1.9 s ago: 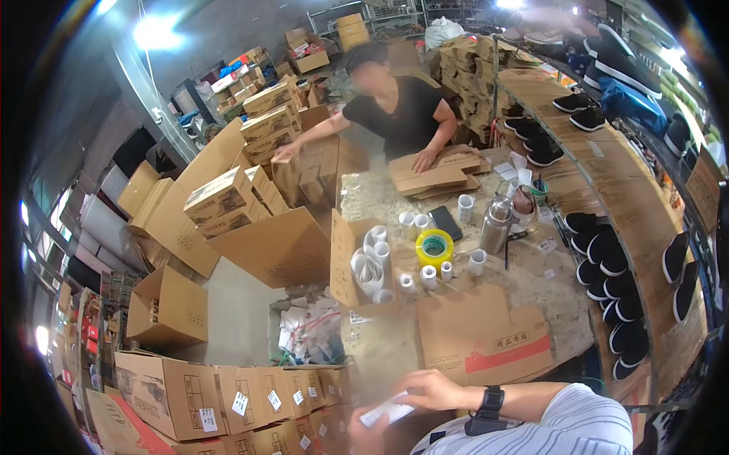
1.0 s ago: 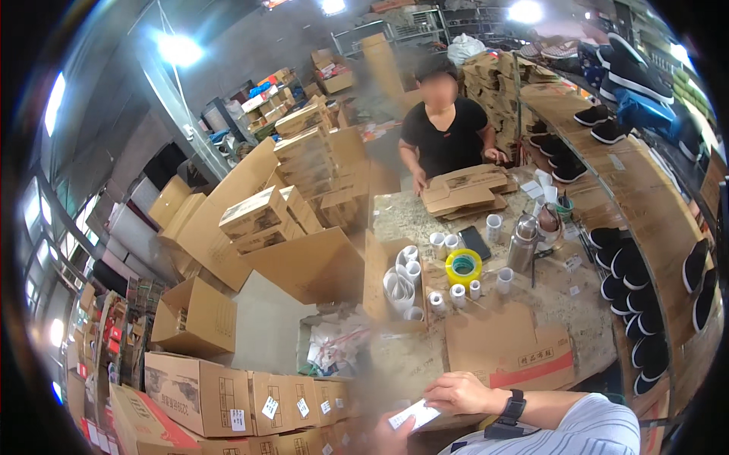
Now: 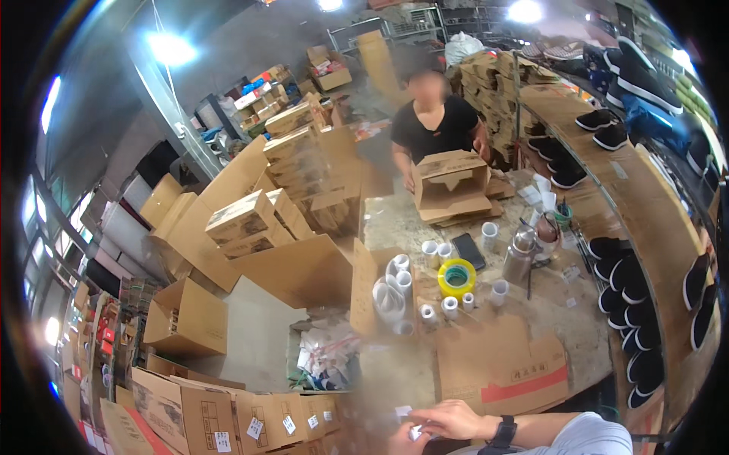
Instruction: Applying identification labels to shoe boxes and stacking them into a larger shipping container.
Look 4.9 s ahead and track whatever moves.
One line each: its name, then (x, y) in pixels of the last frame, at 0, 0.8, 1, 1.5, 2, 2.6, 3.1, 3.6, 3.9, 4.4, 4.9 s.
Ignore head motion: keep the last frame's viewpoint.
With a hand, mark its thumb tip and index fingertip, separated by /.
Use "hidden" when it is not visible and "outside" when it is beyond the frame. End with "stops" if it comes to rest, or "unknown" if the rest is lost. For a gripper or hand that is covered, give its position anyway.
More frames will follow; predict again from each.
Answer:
white label roll: (418, 432) (419, 427) (420, 428) (413, 412) (413, 404) (416, 408) (400, 374) (405, 377) (401, 375) (395, 383) (399, 374)
left hand: (427, 432)/(421, 422) (426, 425)/(422, 421) (428, 426)/(423, 420) (420, 416)/(407, 404) (417, 412)/(399, 400) (412, 415)/(404, 404) (405, 390)/(385, 374) (415, 388)/(392, 369) (409, 381)/(390, 367) (392, 383)/(386, 373) (408, 377)/(390, 367)
right hand: (425, 429)/(412, 414) (425, 421)/(412, 400) (426, 422)/(413, 402) (435, 392)/(430, 375) (444, 381)/(448, 377) (431, 406)/(433, 391) (461, 275)/(459, 261) (416, 364)/(417, 362) (411, 364)/(413, 362) (405, 366)/(409, 366) (404, 367)/(403, 349)

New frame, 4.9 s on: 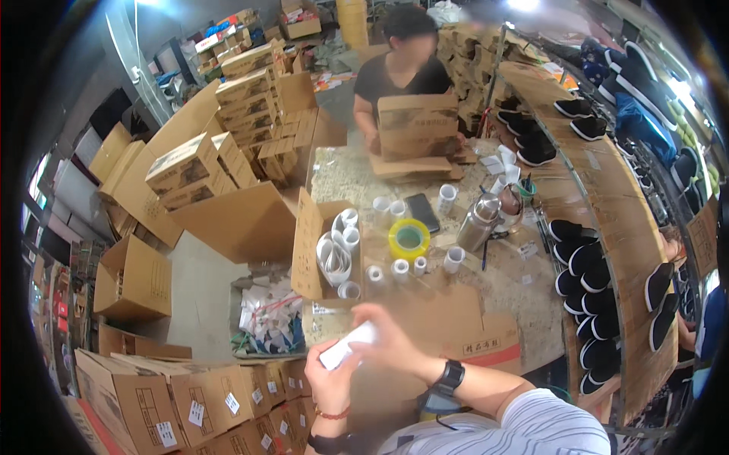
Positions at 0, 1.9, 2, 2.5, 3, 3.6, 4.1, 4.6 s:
white label roll: (347, 346) hidden hidden (434, 265) stops
left hand: (359, 353)/(337, 341) (374, 430)/(365, 421) (377, 429)/(368, 420) (368, 441)/(358, 431) (366, 445)/(355, 433) outside/(357, 454) outside outside/(394, 446)
right hand: (354, 342)/(353, 322) (450, 273)/(454, 263) (460, 273)/(465, 259) (431, 304)/(431, 295) (440, 302)/(442, 296) (443, 329)/(445, 322) (460, 333)/(464, 323) (455, 335)/(462, 317)

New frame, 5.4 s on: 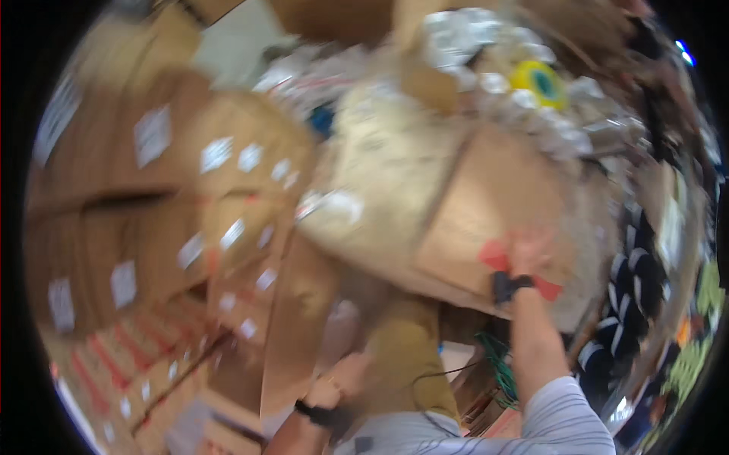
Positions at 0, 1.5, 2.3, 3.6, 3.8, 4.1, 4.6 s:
white label roll: (493, 91) (493, 91) (493, 91) (523, 135) (546, 143) (536, 126) (596, 163)
left hand: (378, 378)/(375, 356) (367, 382)/(362, 362) (397, 328)/(398, 305) (450, 225)/(442, 179) (507, 169)/(472, 95) (476, 154)/(437, 78) (549, 197)/(529, 128)
right hand: (522, 228)/(540, 221) (525, 221)/(542, 213) (523, 233)/(542, 220) (537, 161)/(535, 148) (546, 185)/(541, 159) (578, 183)/(559, 151) (642, 210)/(610, 167)

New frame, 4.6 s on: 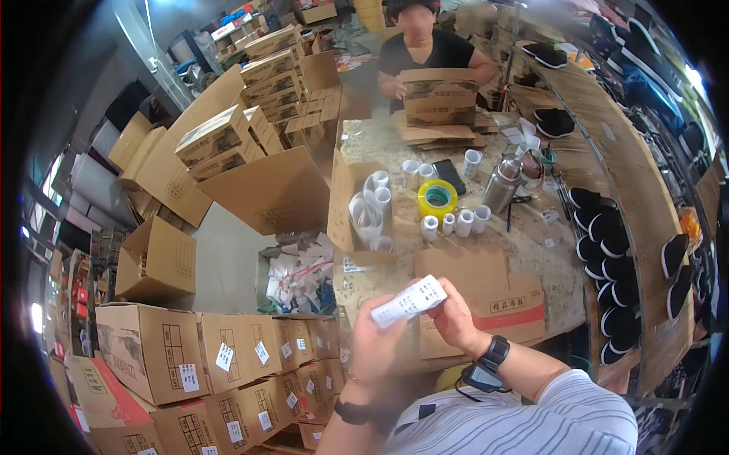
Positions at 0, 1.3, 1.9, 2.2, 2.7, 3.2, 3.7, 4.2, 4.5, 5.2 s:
white label roll: (408, 301) (394, 314) (402, 341) (403, 343) (409, 343) (404, 350) (404, 356) (398, 368) (406, 357) (396, 331)
small white printed label: hidden hidden (396, 307) (396, 312) (405, 315) (393, 328) (396, 332) (425, 283) (437, 260) (398, 265)
left hand: (405, 320)/(390, 297) (387, 317)/(381, 309) (403, 339)/(396, 331) (405, 342)/(398, 332) (409, 341)/(403, 335) (402, 351)/(400, 344) (408, 358)/(403, 347) (393, 370)/(387, 359) (403, 360)/(393, 342) (402, 343)/(380, 328)
right hand: (442, 298)/(425, 289) (433, 306)/(433, 289) (419, 331)/(409, 312) (419, 337)/(405, 317) (427, 336)/(416, 319) (420, 345)/(404, 328) (420, 350)/(407, 332) (430, 328)/(433, 291) (435, 316)/(444, 269) (405, 331)/(411, 278)

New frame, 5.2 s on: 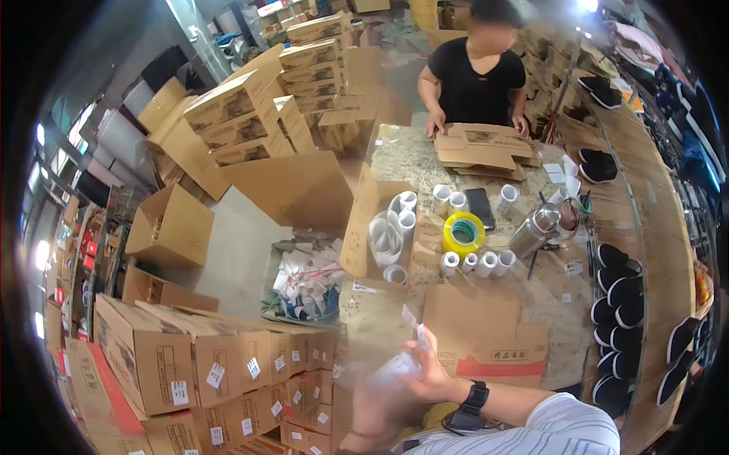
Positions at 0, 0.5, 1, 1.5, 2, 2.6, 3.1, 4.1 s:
white label roll: (393, 371) outside outside outside outside outside outside outside
small white printed label: (409, 316) outside outside outside outside stops
small white printed label: (421, 334) (329, 436) outside outside outside stops
small white printed label: hidden (334, 439) outside outside outside outside stops
left hand: (395, 388)/(378, 366) outside outside outside outside outside outside outside
right hand: (401, 375)/(419, 331) (353, 445)/(352, 410) outside outside outside outside outside outside

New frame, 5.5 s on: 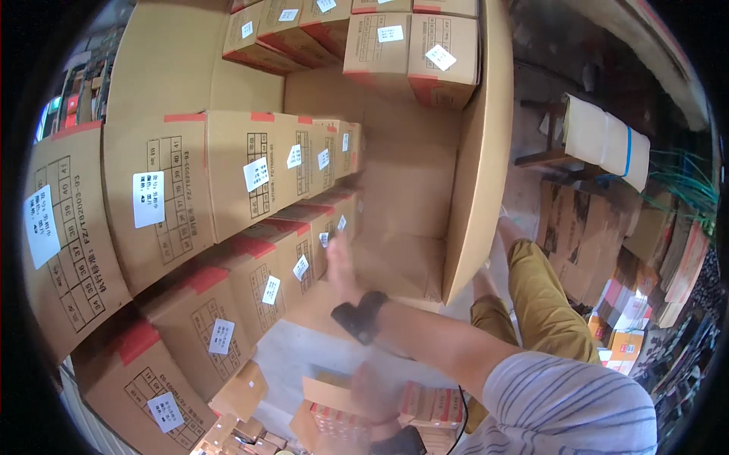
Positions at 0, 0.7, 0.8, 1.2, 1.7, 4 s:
left hand: (373, 370)/(367, 364) (373, 382)/(365, 377) (380, 377)/(371, 371) (401, 366)/(376, 360) (516, 383)/(449, 363) unknown
right hand: (329, 240)/(341, 226) (305, 252)/(292, 257) (317, 233)/(299, 239) (420, 254)/(409, 261) (582, 299)/(545, 232) (617, 37)/(617, 50)

